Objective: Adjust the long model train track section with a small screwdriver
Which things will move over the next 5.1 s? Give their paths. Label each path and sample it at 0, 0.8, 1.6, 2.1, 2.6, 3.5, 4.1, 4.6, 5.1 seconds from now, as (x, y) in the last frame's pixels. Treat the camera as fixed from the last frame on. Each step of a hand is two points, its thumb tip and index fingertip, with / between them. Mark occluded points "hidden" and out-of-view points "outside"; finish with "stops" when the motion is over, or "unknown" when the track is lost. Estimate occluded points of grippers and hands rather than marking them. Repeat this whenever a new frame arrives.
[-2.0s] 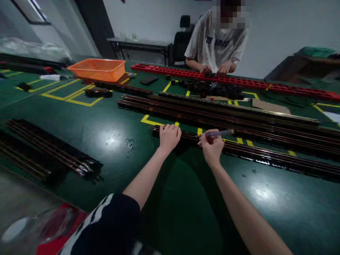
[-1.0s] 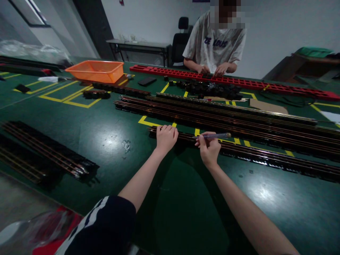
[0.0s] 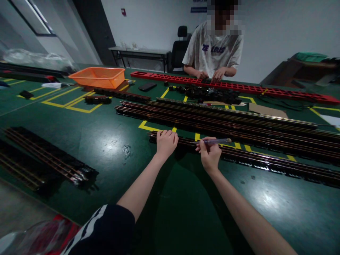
small screwdriver: (214, 142) (214, 142) (214, 143) (218, 143) (219, 143) (219, 143) (218, 143) (217, 142) (222, 143)

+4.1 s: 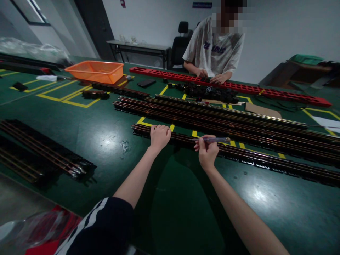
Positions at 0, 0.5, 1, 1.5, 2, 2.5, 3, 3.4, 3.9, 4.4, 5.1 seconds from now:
long black model train track section: (236, 154) (235, 153) (235, 154) (234, 153) (231, 153) (230, 153) (230, 153) stops
left hand: (168, 129)/(170, 133) (175, 131)/(175, 134) (175, 131)/(174, 134) (173, 131)/(173, 134) (167, 128)/(168, 133) (177, 132)/(176, 135) (177, 131)/(175, 135) (171, 129)/(171, 133) stops

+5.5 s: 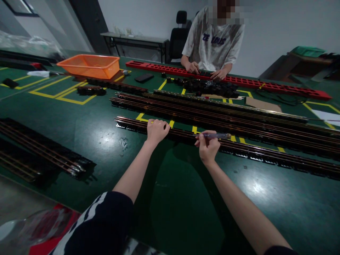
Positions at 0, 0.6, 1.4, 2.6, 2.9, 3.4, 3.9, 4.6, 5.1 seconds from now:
left hand: (168, 123)/(167, 129) (177, 126)/(176, 131) (173, 125)/(171, 130) (173, 125)/(173, 130) (170, 124)/(170, 130) (171, 124)/(170, 130) (170, 124)/(170, 129) (177, 127)/(176, 131) (174, 126)/(174, 131)

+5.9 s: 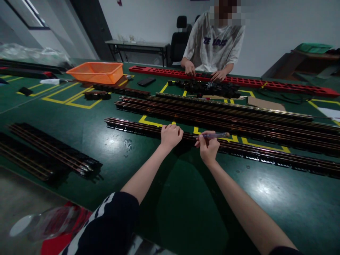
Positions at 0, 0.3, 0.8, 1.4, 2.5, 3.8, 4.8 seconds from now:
long black model train track section: (223, 147) (223, 147) (221, 146) (220, 146) (219, 146) (217, 145) (216, 145)

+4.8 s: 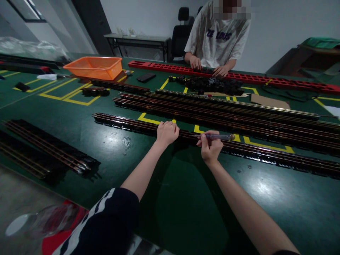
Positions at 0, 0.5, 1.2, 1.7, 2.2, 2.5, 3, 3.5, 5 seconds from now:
left hand: (177, 126)/(175, 130) (175, 126)/(174, 130) (176, 126)/(174, 130) (176, 126)/(174, 130) (176, 126)/(174, 130) (176, 126)/(174, 130) (183, 128)/(182, 131) stops

